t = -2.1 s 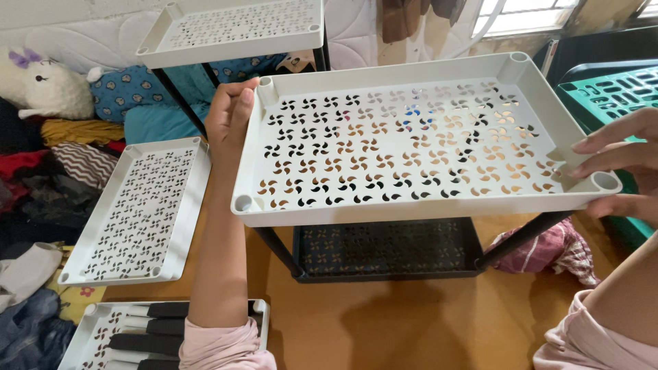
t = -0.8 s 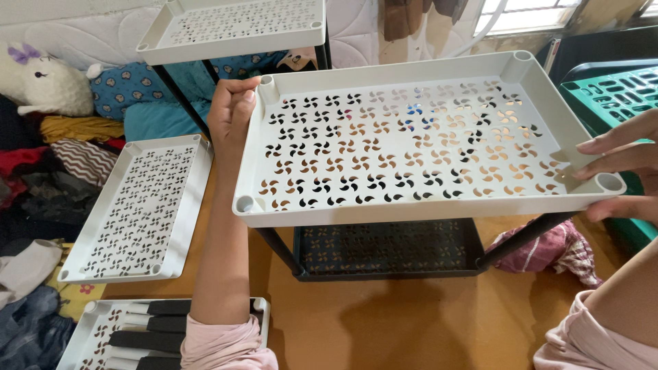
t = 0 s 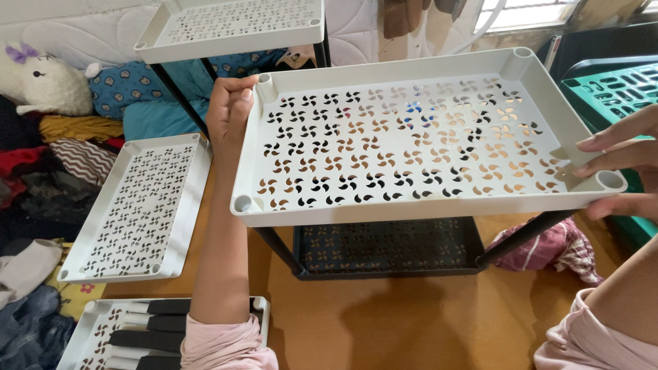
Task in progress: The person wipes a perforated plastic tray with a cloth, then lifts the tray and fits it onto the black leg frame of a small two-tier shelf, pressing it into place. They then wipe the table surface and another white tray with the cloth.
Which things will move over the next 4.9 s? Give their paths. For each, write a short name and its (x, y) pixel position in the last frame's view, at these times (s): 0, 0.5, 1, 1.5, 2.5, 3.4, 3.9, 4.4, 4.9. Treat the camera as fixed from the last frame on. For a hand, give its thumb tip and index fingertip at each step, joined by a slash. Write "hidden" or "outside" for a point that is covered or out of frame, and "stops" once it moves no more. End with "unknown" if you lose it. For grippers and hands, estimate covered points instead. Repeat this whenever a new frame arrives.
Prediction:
left hand: (245, 94)/(253, 86) (245, 94)/(254, 86) (250, 92)/(254, 83) (248, 189)/(242, 145) (275, 218)/(264, 185) (281, 209)/(252, 183) (283, 202)/(248, 184) (284, 201)/(250, 184) (282, 195)/(248, 185)
right hand: (589, 205)/(580, 177) (592, 207)/(581, 175) (582, 202)/(578, 166) (583, 190)/(575, 159) (593, 186)/(584, 146) (531, 109)/(557, 62) (475, 78)/(496, 33) (480, 83)/(500, 44) (481, 85)/(497, 52)

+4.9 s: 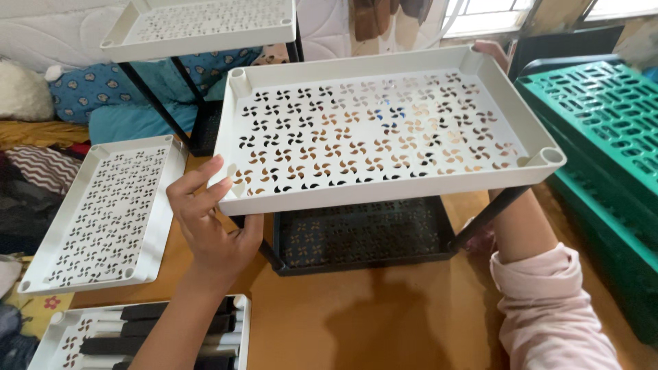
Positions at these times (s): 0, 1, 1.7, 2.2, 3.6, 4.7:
left hand: (259, 192)/(224, 181) (257, 191)/(222, 177) (253, 190)/(222, 172) (265, 196)/(191, 167) (248, 195)/(223, 169) (260, 188)/(227, 184)
right hand: (446, 83)/(458, 52) (477, 130)/(480, 111) (476, 209)/(459, 180) (443, 248)/(433, 222) (451, 240)/(443, 215) (501, 160)/(545, 149)

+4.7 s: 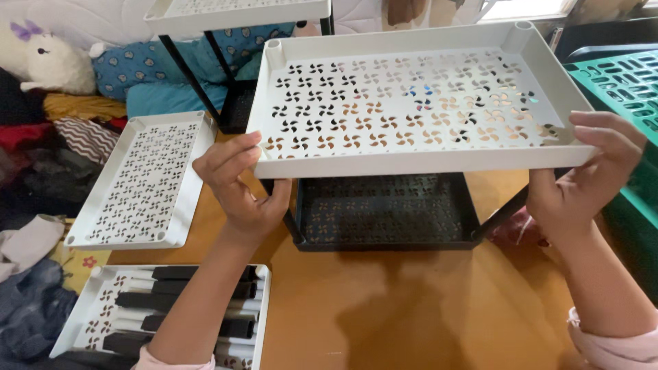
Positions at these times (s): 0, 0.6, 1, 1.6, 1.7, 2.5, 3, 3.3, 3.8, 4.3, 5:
left hand: (286, 163)/(256, 155) (292, 185)/(233, 150) (288, 180)/(234, 150) (286, 173)/(238, 145) (287, 174)/(239, 144) (287, 171)/(245, 141) (287, 166)/(246, 135) (290, 163)/(247, 129) (289, 156)/(253, 119) (290, 165)/(249, 130) (285, 191)/(246, 146)
right hand: (534, 149)/(584, 138) (527, 149)/(599, 112) (530, 155)/(587, 124) (528, 149)/(578, 120) (525, 150)/(576, 121) (519, 152)/(580, 106) (515, 143)/(575, 103) (516, 137)/(577, 95) (517, 124)/(573, 86) (464, 186)/(496, 165) (464, 206)/(488, 192)

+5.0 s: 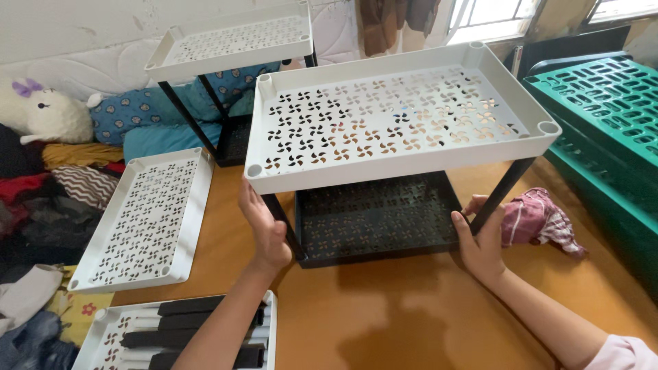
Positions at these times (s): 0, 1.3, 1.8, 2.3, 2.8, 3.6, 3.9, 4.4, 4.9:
two-tier shelf with white top tray and black base: (385, 150) (391, 160) (385, 159) (381, 159) (376, 158) (392, 161) stops
left hand: (285, 214)/(245, 175) (314, 225)/(292, 194) (309, 227)/(293, 202) (307, 228)/(293, 203) (305, 227)/(290, 203) (313, 234)/(295, 204) (311, 233)/(296, 206) (303, 233)/(281, 198) (295, 232)/(286, 204)
right hand: (457, 214)/(477, 199) (462, 225)/(482, 211) (460, 225)/(480, 212) (458, 225)/(482, 212) (453, 224)/(475, 212) (467, 228)/(485, 216) (460, 225)/(479, 212) (455, 228)/(475, 214) (449, 231)/(466, 203)

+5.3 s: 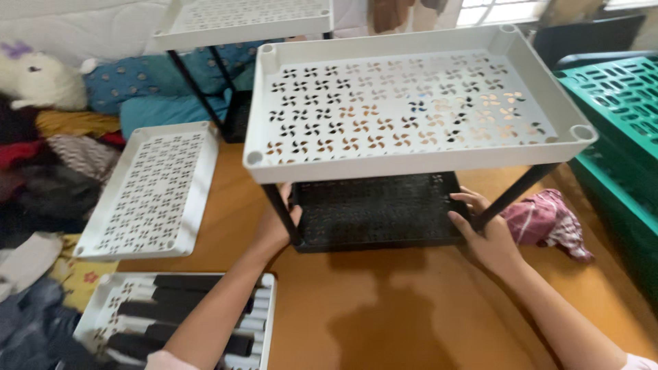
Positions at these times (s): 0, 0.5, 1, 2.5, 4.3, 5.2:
two-tier shelf with white top tray and black base: (399, 136) (396, 146) (382, 148) (419, 139) (368, 145) (413, 135)
left hand: (297, 207)/(289, 175) (309, 187)/(307, 162) (287, 198)/(289, 167) (197, 228)/(192, 199) (329, 209)/(309, 174) (303, 213)/(313, 185)
right hand: (452, 214)/(455, 194) (455, 216)/(456, 206) (437, 226)/(435, 217) (470, 218)/(482, 201) unknown

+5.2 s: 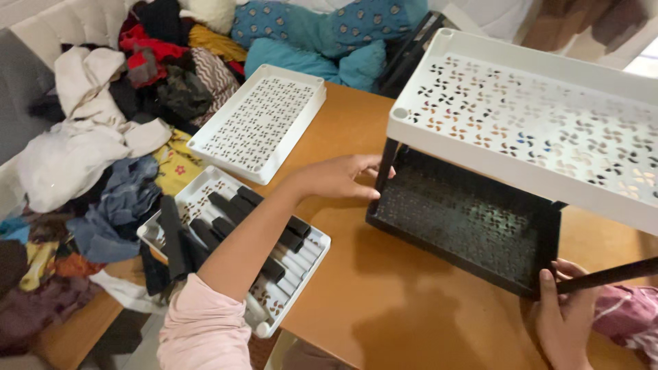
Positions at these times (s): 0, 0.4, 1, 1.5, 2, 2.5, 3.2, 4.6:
two-tier shelf with white top tray and black base: (519, 170) (525, 173) (529, 185) (536, 203) (529, 218) (507, 188) (380, 78) (204, 61)
two-tier shelf with white top tray and black base: (427, 31) (427, 31) (427, 31) (446, 15) (445, 8) outside (204, 31) outside
left hand: (374, 196)/(394, 175) (371, 218)/(389, 213) (387, 95)/(386, 87) (388, 95)/(384, 95) (388, 68)/(378, 74) (338, 29)/(331, 38) (180, 53)/(182, 58) (64, 296)/(52, 300)
right hand: (545, 275)/(559, 269) (539, 272)/(549, 258) (528, 280)/(535, 259) (529, 292)/(532, 277) (506, 324)/(518, 299) (492, 303)/(508, 297) (426, 229)/(442, 221) (252, 148)/(275, 141)

